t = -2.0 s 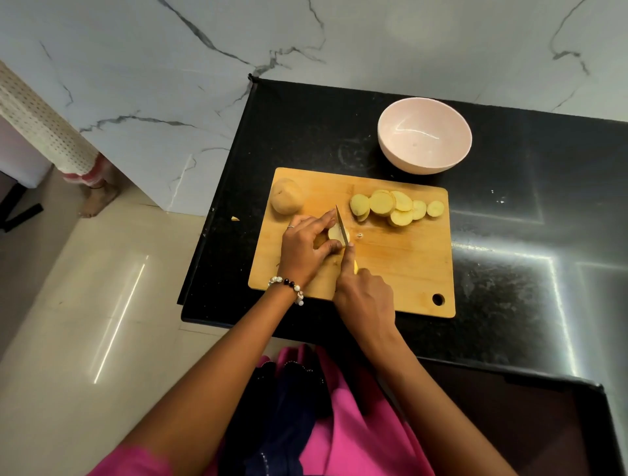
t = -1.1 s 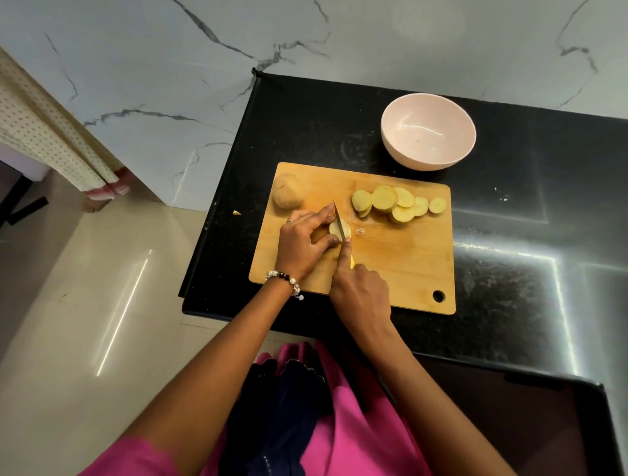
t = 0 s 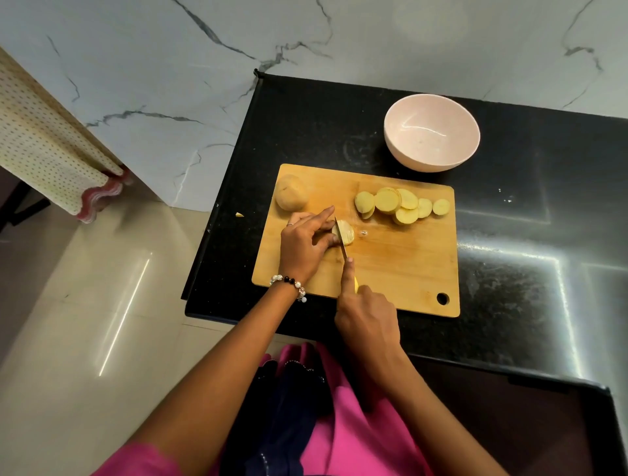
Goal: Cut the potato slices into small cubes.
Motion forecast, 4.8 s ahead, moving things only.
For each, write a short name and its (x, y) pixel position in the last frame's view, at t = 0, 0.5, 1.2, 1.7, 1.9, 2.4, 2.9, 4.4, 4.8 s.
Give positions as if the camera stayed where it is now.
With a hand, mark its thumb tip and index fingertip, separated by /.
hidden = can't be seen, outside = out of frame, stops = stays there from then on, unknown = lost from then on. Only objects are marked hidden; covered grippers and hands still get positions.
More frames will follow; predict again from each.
yellow-handled knife: (344, 252) (359, 253) (366, 250) (360, 251) (358, 250) (373, 257) (390, 264) (433, 265) (391, 270)
potato slice: (343, 233) (342, 232) (342, 235) (342, 239) (342, 239) (360, 245) (376, 251) stops
left hand: (336, 235)/(329, 205) (332, 228)/(326, 207) (345, 243)/(349, 218) (349, 249)/(347, 221) (347, 248)/(347, 223) (366, 254)/(365, 229) (378, 261)/(379, 238) (381, 261)/(378, 236) (375, 260)/(373, 236)
right hand: (349, 290)/(352, 247) (362, 286)/(370, 243) (371, 280)/(377, 241) (362, 286)/(367, 249) (356, 300)/(360, 269) (368, 303)/(374, 270) (382, 311)/(392, 278) (433, 298)/(439, 267) (392, 312)/(398, 270)

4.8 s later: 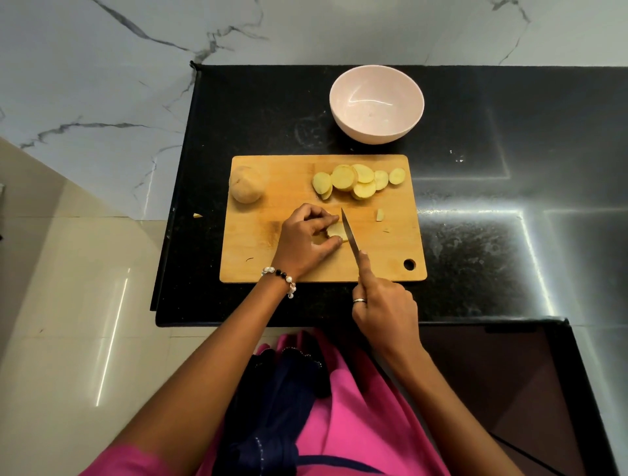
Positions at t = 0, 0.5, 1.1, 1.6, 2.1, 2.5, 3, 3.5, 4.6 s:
yellow-handled knife: (354, 245) (349, 250) (357, 243) (345, 240) (361, 244) (357, 243) (339, 239) (353, 242) (338, 250)
left hand: (340, 238)/(335, 215) (340, 238)/(335, 219) (340, 238)/(332, 215) (338, 237)/(331, 216) (338, 239)/(331, 217) (337, 238)/(327, 216) (336, 238)/(326, 222) (338, 239)/(327, 221) (333, 239)/(324, 227)
right hand: (361, 285)/(361, 244) (351, 324)/(358, 275) (360, 282)/(364, 245) (348, 298)/(352, 258) (363, 288)/(365, 263) (363, 279)/(364, 241) (344, 299)/(348, 257) (357, 291)/(359, 259) (345, 319)/(347, 274)

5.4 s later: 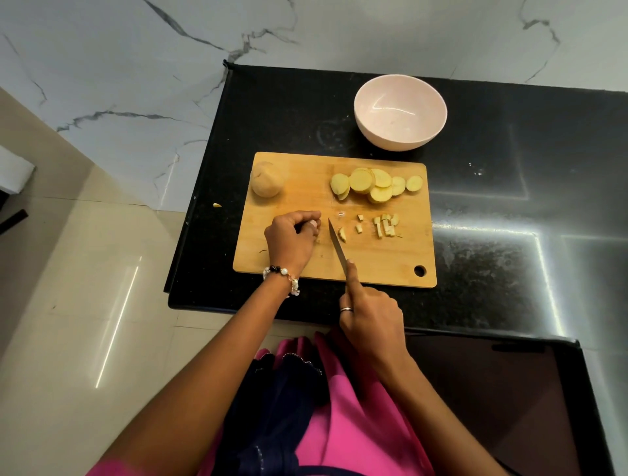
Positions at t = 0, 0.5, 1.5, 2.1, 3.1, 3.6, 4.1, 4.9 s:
yellow-handled knife: (341, 255) (396, 239) (425, 234) (400, 210) (349, 247) (344, 245) (343, 253) (342, 247)
potato slice: (342, 235) (402, 225) stops
potato slice: (339, 184) (339, 184) (342, 183) (341, 183) (328, 229) stops
left hand: (311, 222)/(317, 215) (323, 218)/(327, 213) (342, 197)/(335, 172) (351, 195)/(343, 165) (333, 244)/(323, 203) stops
right hand: (345, 287)/(351, 248) (402, 281)/(403, 247) (430, 265)/(433, 238) (405, 237)/(412, 212) (351, 277)/(358, 252) (348, 294)/(353, 260) (352, 313)/(354, 273) (349, 286)/(354, 249)

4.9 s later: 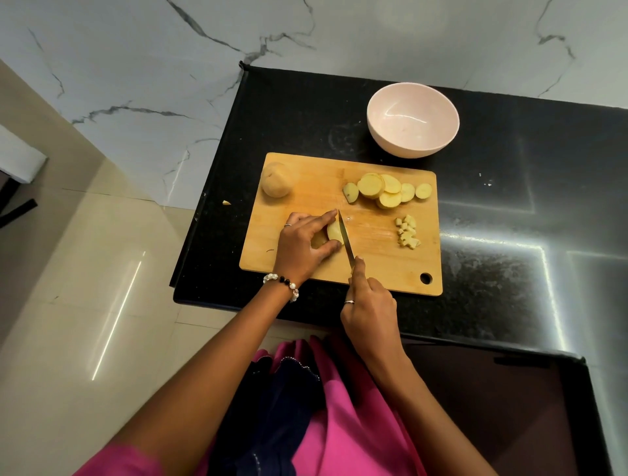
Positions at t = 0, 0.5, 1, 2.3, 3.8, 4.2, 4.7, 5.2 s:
yellow-handled knife: (349, 250) (349, 265) (346, 247) (342, 248) (377, 246) (369, 253) (365, 248) (358, 246)
left hand: (339, 243)/(331, 209) (338, 242)/(330, 208) (336, 243)/(326, 201) (331, 240)/(319, 201) (341, 244)/(344, 218) stops
right hand: (354, 290)/(361, 253) (357, 335)/(359, 292) (351, 281)/(357, 242) (347, 291)/(353, 252) (379, 274)/(386, 249) (372, 288)/(381, 254) (369, 285)/(377, 250) (360, 281)/(372, 245)

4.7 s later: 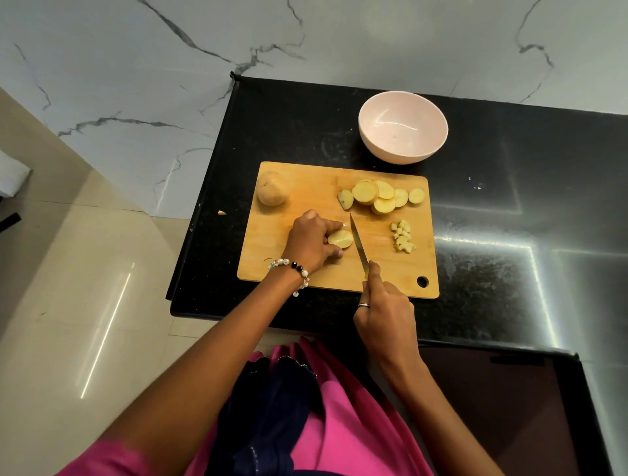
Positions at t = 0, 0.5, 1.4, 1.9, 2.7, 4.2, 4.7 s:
yellow-handled knife: (362, 254) (355, 252) (392, 258) (375, 259) (351, 252) (362, 258) (348, 249)
right hand: (368, 290)/(375, 255) (359, 287)/(369, 250) (391, 300)/(399, 273) (379, 287)/(384, 264) (356, 287)/(364, 248) (368, 291)/(372, 264) (353, 287)/(361, 246)

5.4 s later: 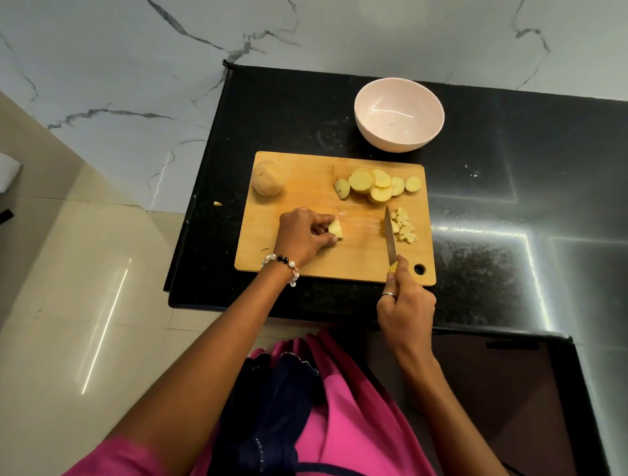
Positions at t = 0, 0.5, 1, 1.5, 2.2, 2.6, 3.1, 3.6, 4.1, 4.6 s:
yellow-handled knife: (391, 246) (347, 246) (349, 258) (382, 246) (341, 245) (339, 248) (351, 250) (330, 241) (388, 236) (406, 238)
potato slice: (335, 229) (334, 230) (333, 230) (333, 229) (331, 230) (331, 229) (331, 231) (331, 229) (393, 228) hidden
left hand: (337, 240)/(331, 215) (338, 236)/(329, 216) (337, 234)/(329, 217) (336, 238)/(328, 215) (333, 233)/(327, 217) (333, 232)/(326, 218) (334, 235)/(328, 218) (296, 211)/(296, 209) (326, 207)/(331, 204) (357, 221)/(404, 213)
right hand: (390, 274)/(399, 251) (354, 277)/(360, 243) (356, 322)/(358, 280) (381, 276)/(390, 252) (346, 280)/(355, 242) (344, 317)/(346, 274) (354, 293)/(364, 255) (334, 282)/(343, 241) (394, 297)/(398, 256) (432, 293)/(422, 251)

